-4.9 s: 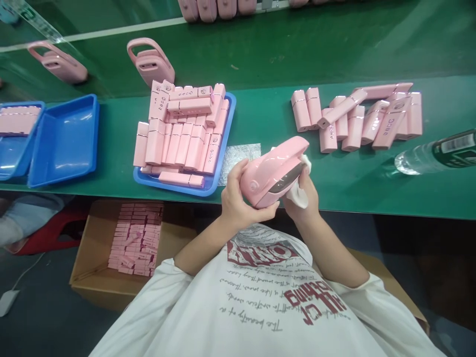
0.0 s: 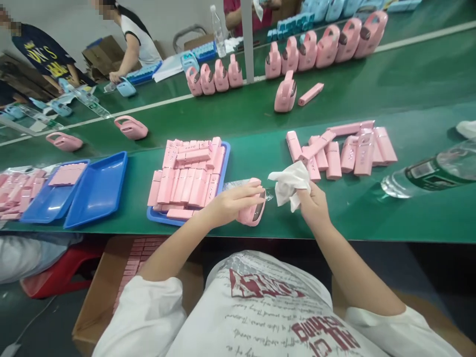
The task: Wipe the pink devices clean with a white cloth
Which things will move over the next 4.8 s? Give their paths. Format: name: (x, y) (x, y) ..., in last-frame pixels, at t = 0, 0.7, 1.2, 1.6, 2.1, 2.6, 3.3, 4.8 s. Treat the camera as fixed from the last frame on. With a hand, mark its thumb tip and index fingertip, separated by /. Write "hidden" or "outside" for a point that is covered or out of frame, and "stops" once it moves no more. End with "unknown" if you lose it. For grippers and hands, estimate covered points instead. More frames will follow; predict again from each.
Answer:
white cloth: (290, 183) (252, 208) (260, 197) (279, 193) (284, 199) (277, 205) (266, 215) (291, 199)
pink speaker with handle: (251, 206) (240, 195) (241, 201) (242, 203) (246, 216) (239, 215) (250, 204) (255, 194)
left hand: (249, 207)/(266, 203) (243, 203)/(243, 178) (242, 204)/(243, 178) (231, 197)/(233, 187) (219, 208)/(228, 193) (234, 223)/(232, 202) (238, 192)/(242, 184) (230, 177)/(233, 179)
right hand: (297, 183)/(291, 188) (248, 227)/(240, 210) (253, 216)/(245, 203) (288, 192)/(279, 194) (292, 196)/(284, 197) unknown

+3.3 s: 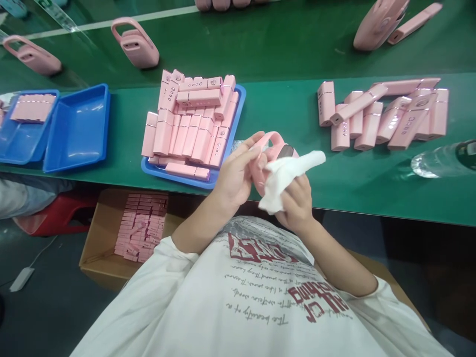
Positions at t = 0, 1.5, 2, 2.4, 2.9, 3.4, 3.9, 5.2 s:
white cloth: (286, 177) (316, 162) (339, 128) (336, 130) (330, 122) (304, 84) (323, 123) (269, 157)
pink speaker with handle: (271, 162) (281, 149) (286, 77) (290, 35) (282, 14) stops
pink speaker with handle: (136, 45) (136, 45) (136, 45) (136, 45) (136, 45) outside outside (252, 149)
pink stick-shaped microphone: (358, 104) (358, 104) (358, 104) (367, 92) (338, 73) (298, 46) (322, 45) (322, 45)
left hand: (258, 145)/(263, 136) (249, 125)/(252, 128) unknown
right hand: (269, 208)/(265, 193) (311, 163)/(303, 167) (329, 117)/(343, 96) (336, 112)/(335, 107) (330, 97)/(324, 89) (301, 58)/(303, 45) (320, 95)/(314, 110) (260, 176)/(260, 149)

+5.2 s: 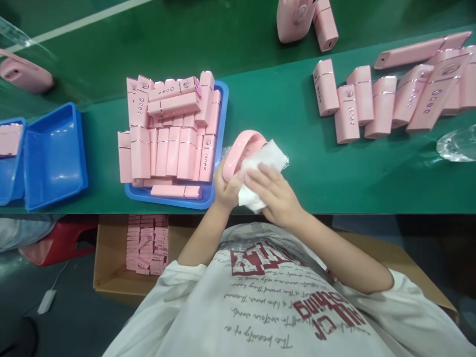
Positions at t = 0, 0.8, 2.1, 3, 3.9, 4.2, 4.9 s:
white cloth: (264, 171) (300, 134) (306, 135) (315, 127) (329, 155) (278, 194) (350, 195)
pink speaker with handle: (244, 157) (261, 164) (257, 190) (265, 156) (261, 165) (265, 164) (272, 160)
left hand: (244, 169)/(247, 145) (249, 175)/(251, 139) (224, 179)/(242, 173) (235, 158)/(249, 150) (240, 159)/(261, 144) unknown
right hand: (258, 193)/(252, 165) (301, 125)/(300, 135) (316, 118)/(308, 129) (325, 107)/(316, 116) (326, 169)/(313, 152) (277, 220)/(260, 197) (356, 204)/(344, 175)

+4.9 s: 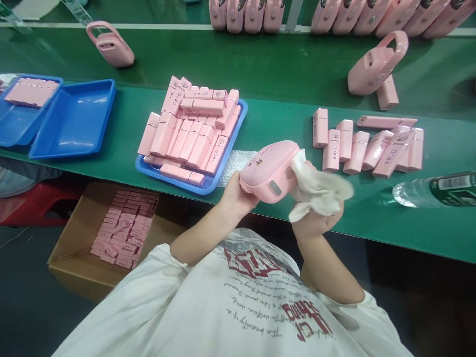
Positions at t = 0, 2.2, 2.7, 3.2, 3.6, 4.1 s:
white cloth: (318, 190) hidden (338, 165) (305, 145) (296, 146) (293, 147)
pink speaker with handle: (269, 171) hidden (281, 198) (278, 163) (284, 92) (278, 63)
pink stick-shaped microphone: (320, 128) (320, 128) (320, 128) (322, 120) (319, 121) (312, 117)

